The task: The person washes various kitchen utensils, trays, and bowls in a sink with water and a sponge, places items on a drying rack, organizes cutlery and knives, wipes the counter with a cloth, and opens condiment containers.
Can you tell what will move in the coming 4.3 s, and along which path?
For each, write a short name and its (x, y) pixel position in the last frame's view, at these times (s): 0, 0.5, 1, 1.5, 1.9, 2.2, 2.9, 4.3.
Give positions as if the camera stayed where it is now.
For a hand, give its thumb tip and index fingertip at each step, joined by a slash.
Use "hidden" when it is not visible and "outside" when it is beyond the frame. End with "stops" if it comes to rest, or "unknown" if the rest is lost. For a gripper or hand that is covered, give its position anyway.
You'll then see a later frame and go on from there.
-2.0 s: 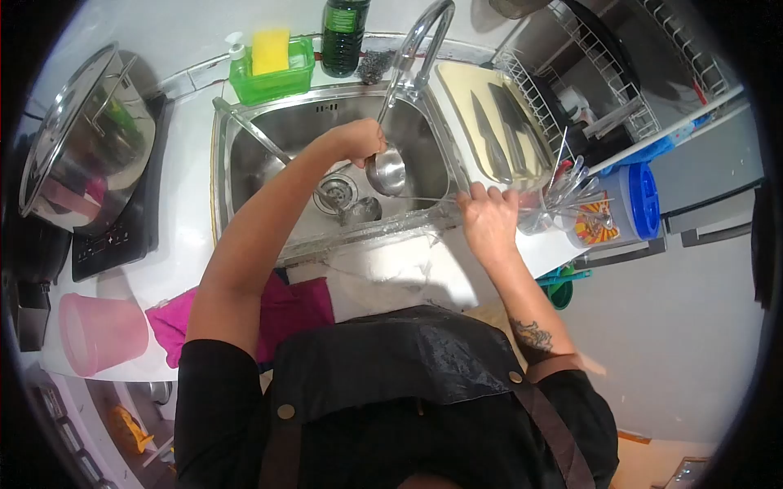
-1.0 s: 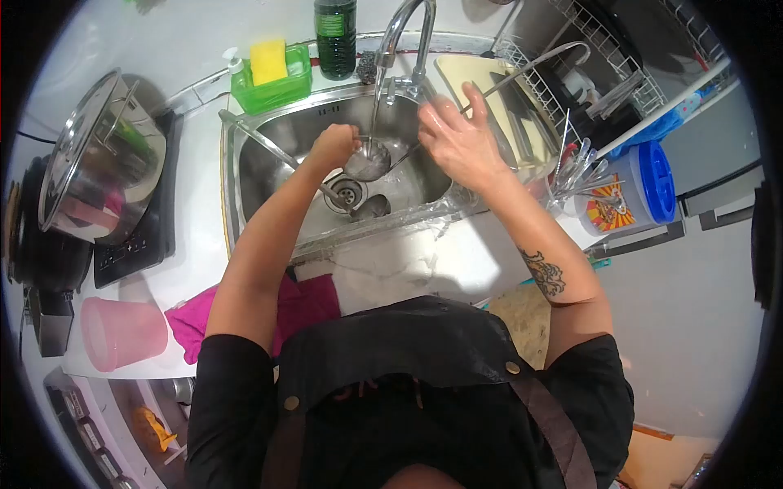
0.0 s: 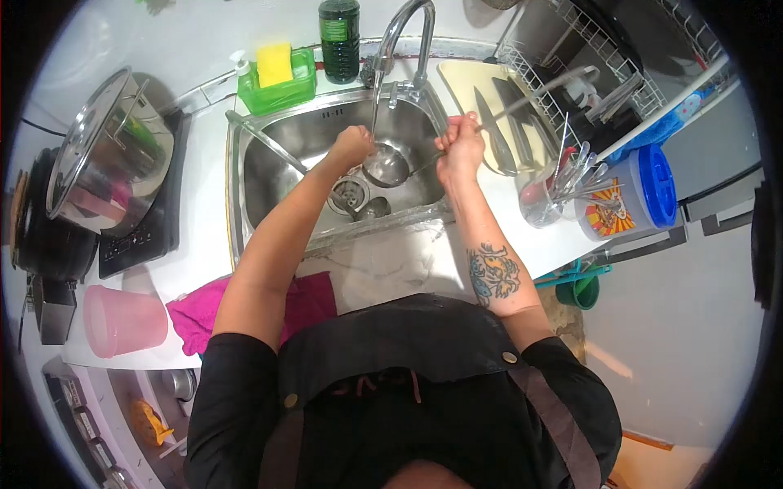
steel ladle with long hooked handle: (387, 165) (349, 158) (302, 216) (368, 110) (364, 108) (354, 105) (347, 111) (351, 143)
left hand: (376, 144)/(370, 144) (353, 159)/(352, 168) (296, 166)/(296, 183) (291, 66)/(310, 78) (286, 85)/(304, 94) (274, 94)/(301, 97) (271, 95)/(296, 102) (277, 104)/(297, 127)
right hand: (473, 114)/(453, 119) (345, 109)/(344, 117) (363, 128)/(355, 128) (398, 123)/(366, 108) (384, 108)/(380, 85) (386, 96)/(372, 82) (372, 96)/(356, 87) (348, 124)/(352, 125)

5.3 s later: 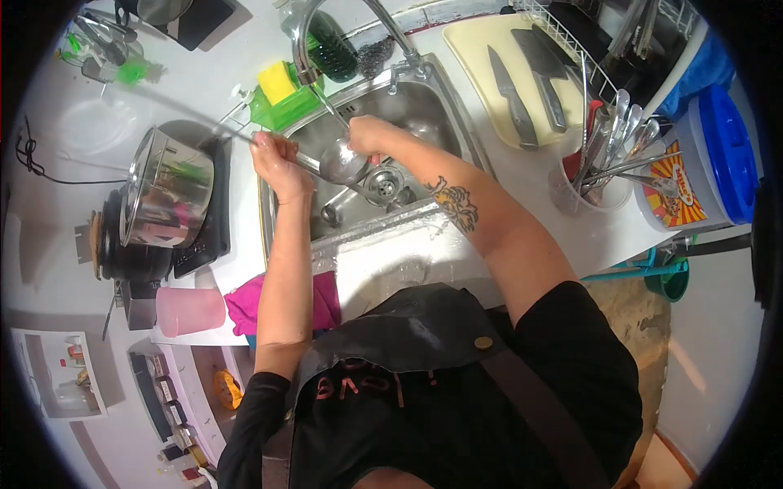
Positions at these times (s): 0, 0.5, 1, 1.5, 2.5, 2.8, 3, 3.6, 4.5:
steel ladle with long hooked handle: (344, 161) (334, 135) (325, 126) (328, 134) (269, 159) (296, 183) (256, 98) outside outside
left hand: (256, 134)/(274, 145) (220, 116)/(236, 115) (216, 122)/(229, 119) (230, 134)/(238, 133) (226, 170)/(243, 163) (247, 173)/(269, 178) (283, 148)/(292, 140) (333, 153)/(343, 150) (350, 167)/(359, 164)
right hand: (357, 149)/(360, 152) (345, 106)/(320, 118) (353, 107)/(335, 106) (338, 107)/(329, 107) (379, 133)/(379, 144) (309, 173)/(305, 146) (310, 167)/(300, 150) outside outside

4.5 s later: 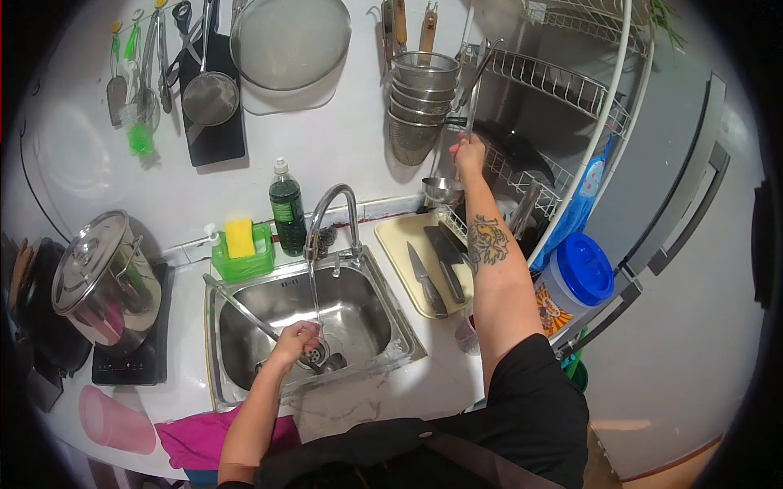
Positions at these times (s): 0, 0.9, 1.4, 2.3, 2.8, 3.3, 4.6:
steel ladle with long hooked handle: (442, 191) (449, 202) (434, 219) (449, 225) (449, 209) stops
rectangular stainless steel tray: hidden hidden hidden (588, 95) (591, 81) (580, 74) (571, 46)
left hand: (313, 329)/(318, 328) (318, 334)/(321, 335) (329, 340)/(332, 341) (583, 81)/(579, 77) (588, 60)/(585, 60) (588, 49)/(581, 56) (575, 3)/outside
right hand: (465, 138)/(460, 135) (466, 146)/(460, 147) (467, 167)/(462, 165) (482, 167)/(476, 165) (482, 152)/(478, 156) (481, 148)/(477, 152) (480, 176)/(478, 169)

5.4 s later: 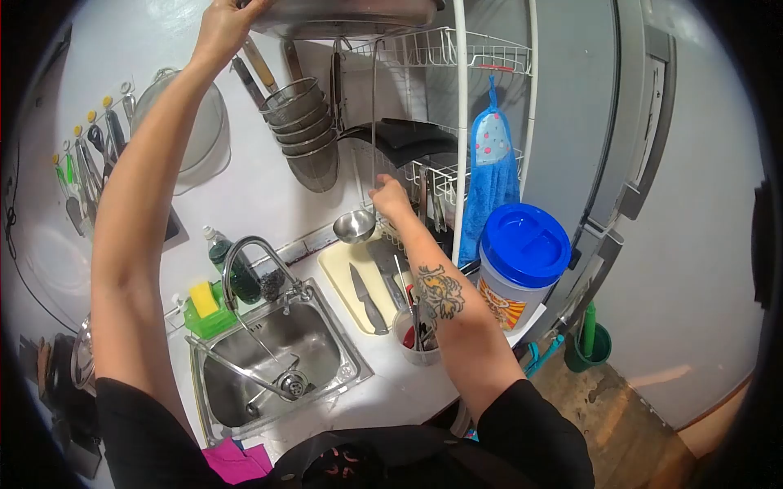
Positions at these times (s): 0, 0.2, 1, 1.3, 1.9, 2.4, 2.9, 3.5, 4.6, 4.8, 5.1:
rectangular stainless steel tray: (346, 15) (328, 17) (177, 123) (153, 323) (259, 425) (256, 430) (198, 400) (166, 373) (154, 292) (182, 272) (166, 143)
left hand: outside/(262, 4) (247, 9)/(242, 12) (83, 157)/(90, 161) (108, 357)/(102, 348) (247, 476)/(223, 466) (248, 470)/(233, 459) (164, 432)/(165, 439) (118, 413)/(125, 425) (79, 299)/(88, 288) (88, 283)/(104, 266) (93, 189)/(106, 170)
right hand: (370, 192)/(379, 177) (370, 191)/(384, 175) outside/(329, 53) (382, 334)/(339, 282) (369, 474)/(359, 418) (283, 407)/(296, 394) (309, 305)/(304, 296) (294, 320)/(285, 304) (332, 295)/(282, 286) (347, 238)/(317, 237) (375, 68)/(337, 76)

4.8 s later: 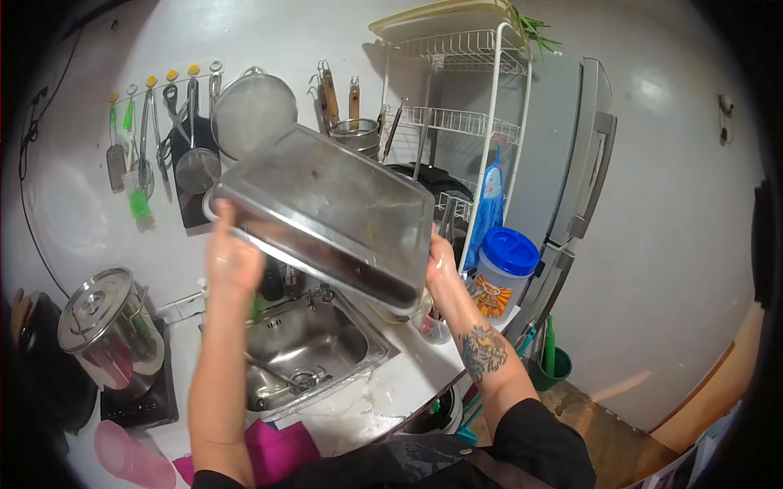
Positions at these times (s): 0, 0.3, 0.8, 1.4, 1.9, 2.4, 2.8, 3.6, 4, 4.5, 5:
rectangular stainless steel tray: (324, 220) (366, 130) (457, 10) (460, 19) (455, 27) (445, 28) (461, 28) (449, 25) (457, 21) (460, 34) (460, 34)
cream plastic tray: (443, 22) (443, 22) (443, 22) (443, 22) (443, 22) (443, 22) (443, 22) (492, 58) (524, 44) (514, 32) (514, 32)
left hand: (226, 201)/(245, 194) (346, 126)/(355, 122) outside (378, 7)/(388, 2) (390, 4)/(396, 1) (391, 2)/(405, 16) (453, 8)/outside outside outside (459, 12)/(456, 9) (460, 16)/(455, 13)
right hand: (429, 222)/(409, 220) (465, 134)/(445, 133) (517, 31)/(524, 4) (515, 10)/outside (506, 4)/outside (493, 6)/outside (499, 5)/outside (528, 61)/(532, 44) (549, 68)/(554, 53) (559, 82)/(563, 68) (569, 97)/(571, 85)

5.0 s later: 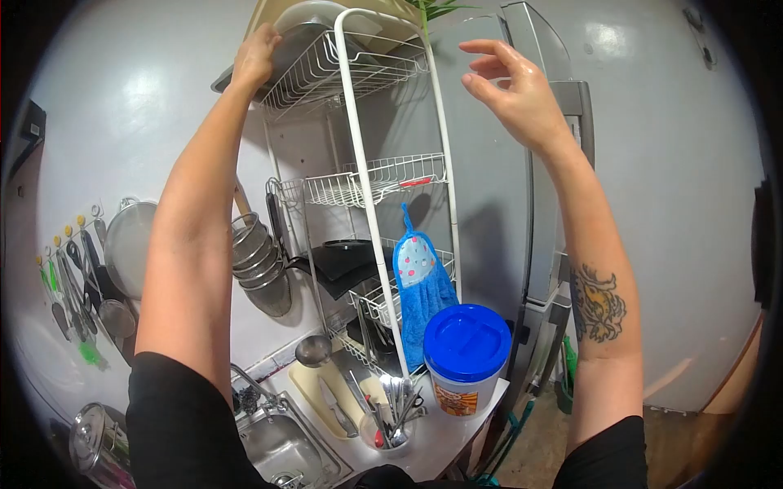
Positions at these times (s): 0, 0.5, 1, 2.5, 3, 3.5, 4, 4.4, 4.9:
long-handled steel skimmer: hidden hidden outside (202, 461) (182, 461) (204, 466) (241, 463) (254, 460) (238, 465)
rectangular stainless steel tray: (294, 61) (304, 84) hidden hidden hidden hidden hidden hidden hidden
left hand: (278, 37)/(274, 36) (289, 63)/(285, 45) (213, 428)/(212, 411) (182, 436)/(190, 437) (166, 436)/(177, 441) (183, 437)/(198, 442) (226, 422)/(233, 421) (246, 437)/(256, 439) (237, 418)/(238, 415)
right hand: (469, 79)/(468, 52) (513, 153)/(509, 128) (307, 420)/(295, 403) (270, 475)/(269, 463) (256, 459)/(254, 457) (265, 473)/(267, 469) (243, 441)/(240, 450) (247, 443)/(247, 445) (240, 455)/(238, 455)

